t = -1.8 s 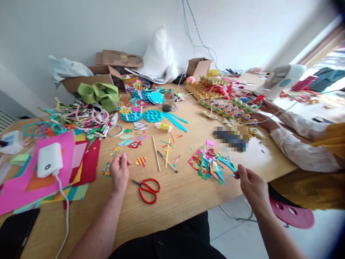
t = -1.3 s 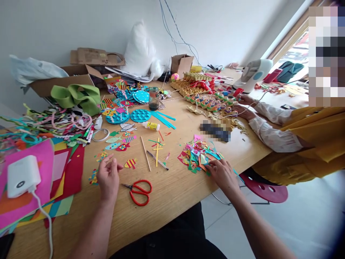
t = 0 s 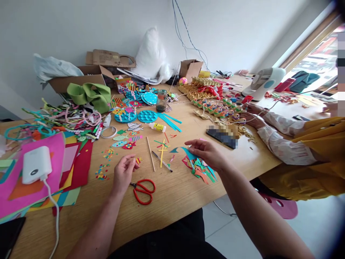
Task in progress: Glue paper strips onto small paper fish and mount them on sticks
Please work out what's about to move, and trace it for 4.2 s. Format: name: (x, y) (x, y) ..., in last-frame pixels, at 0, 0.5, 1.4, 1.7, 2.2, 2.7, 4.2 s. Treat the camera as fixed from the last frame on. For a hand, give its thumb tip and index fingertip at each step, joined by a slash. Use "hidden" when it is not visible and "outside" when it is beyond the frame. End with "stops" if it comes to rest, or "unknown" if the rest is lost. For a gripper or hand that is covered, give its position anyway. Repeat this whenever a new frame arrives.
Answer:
red-handled scissors: (142, 190) (142, 190) (143, 175) (139, 150) (158, 143) (151, 151) (141, 159)
curved turquoise paper scrap: (189, 153) (153, 168) (122, 151) (120, 134) (143, 139) (141, 147) (125, 138)
left hand: (136, 159)/(136, 156) (153, 167)/(151, 169) (120, 154)/(117, 156) (119, 137)/(115, 140) (145, 139)/(142, 141) (138, 134)/(145, 148) (126, 135)/(125, 137)
right hand: (189, 150)/(185, 145) (160, 166)/(158, 162) (144, 176)/(144, 179) (135, 151)/(133, 149) (149, 141)/(151, 143) (149, 150)/(145, 150) (132, 155)/(138, 163)

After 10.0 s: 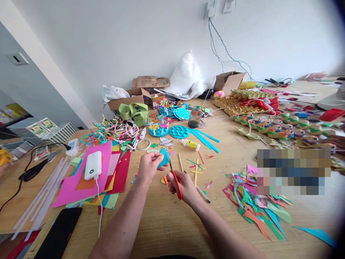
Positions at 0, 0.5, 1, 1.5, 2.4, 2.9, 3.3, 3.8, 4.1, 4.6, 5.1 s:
curved turquoise paper scrap: (164, 159) (164, 159) (165, 159) (165, 159) (165, 160) (166, 160) (167, 162) (168, 163) stops
left hand: (165, 155)/(164, 157) (166, 156)/(164, 156) (167, 156)/(165, 157) (167, 156)/(165, 157) (168, 156)/(166, 158) (168, 157)/(167, 159) (169, 158)/(168, 160) (170, 159)/(169, 162) stops

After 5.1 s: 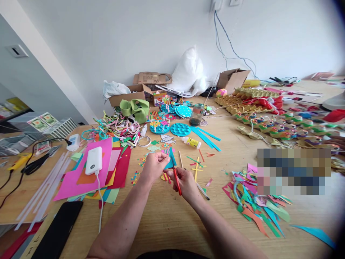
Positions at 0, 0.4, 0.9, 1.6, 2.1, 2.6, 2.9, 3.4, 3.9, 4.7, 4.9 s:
red-handled scissors: (176, 178) (177, 181) (203, 189) (208, 201) (206, 199) (206, 197) (206, 198) (198, 195) (200, 199) (213, 214) (216, 221)
curved turquoise paper scrap: (170, 160) (165, 159) (169, 166) (180, 176) (181, 175) (181, 178) (181, 178) (179, 171) (180, 174) (177, 169) (180, 170)
left hand: (171, 158)/(170, 160) (167, 155)/(166, 156) (172, 163)/(170, 162) (175, 172)/(178, 170) (175, 172)/(180, 171) (176, 174)/(180, 172) (178, 173)/(179, 173) (182, 180)/(178, 172) (181, 184)/(180, 175) (179, 177)/(177, 168) (181, 179)/(180, 168)
right hand: (166, 172)/(174, 181) (165, 176)/(171, 184) (193, 178)/(194, 191) (195, 195)/(199, 210) (193, 192)/(196, 205) (194, 191)/(196, 205) (193, 193)/(197, 206) (183, 194)/(191, 200) (187, 195)/(191, 206) (202, 214)/(212, 216) (219, 224)/(218, 219)

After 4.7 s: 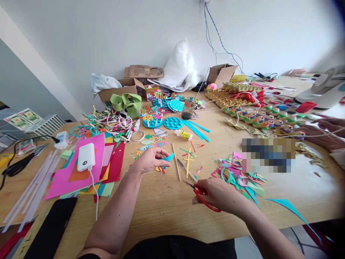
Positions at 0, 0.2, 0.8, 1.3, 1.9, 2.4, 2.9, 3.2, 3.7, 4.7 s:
red-handled scissors: (202, 194) (205, 202) (202, 208) stops
curved turquoise paper scrap: (169, 158) (173, 158) (180, 172) (208, 170) (223, 167) stops
red and yellow striped paper fish: (160, 169) (160, 169) (160, 169) (160, 169) (160, 169) (160, 169) (160, 169) (160, 170) (160, 169) (164, 145)
thin turquoise paper strip: hidden hidden hidden hidden (175, 164) (183, 165) (167, 157) (166, 157) (166, 156) (169, 143)
thin turquoise paper strip: hidden hidden hidden (171, 171) (172, 170) (174, 187) stops
left hand: (172, 166)/(170, 158) (174, 167)/(173, 158) (181, 179)/(185, 158) (176, 169)/(177, 157) (175, 170)/(178, 157) (169, 178)/(176, 177) (157, 171)/(155, 168) (156, 171)/(156, 169) (158, 169)/(157, 167) (165, 151)/(162, 147)
right hand: (193, 197)/(202, 198) (208, 205)/(207, 201) (186, 171)/(181, 170) (229, 170)/(220, 167) (176, 166)/(177, 169) (186, 164)/(189, 168) (171, 158)/(174, 160) (168, 156)/(171, 159) (169, 156)/(171, 159) (173, 145)/(174, 146)

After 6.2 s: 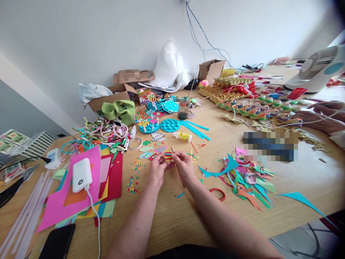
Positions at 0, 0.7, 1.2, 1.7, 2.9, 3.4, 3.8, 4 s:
left hand: (173, 161)/(169, 155) (166, 158)/(166, 154) stops

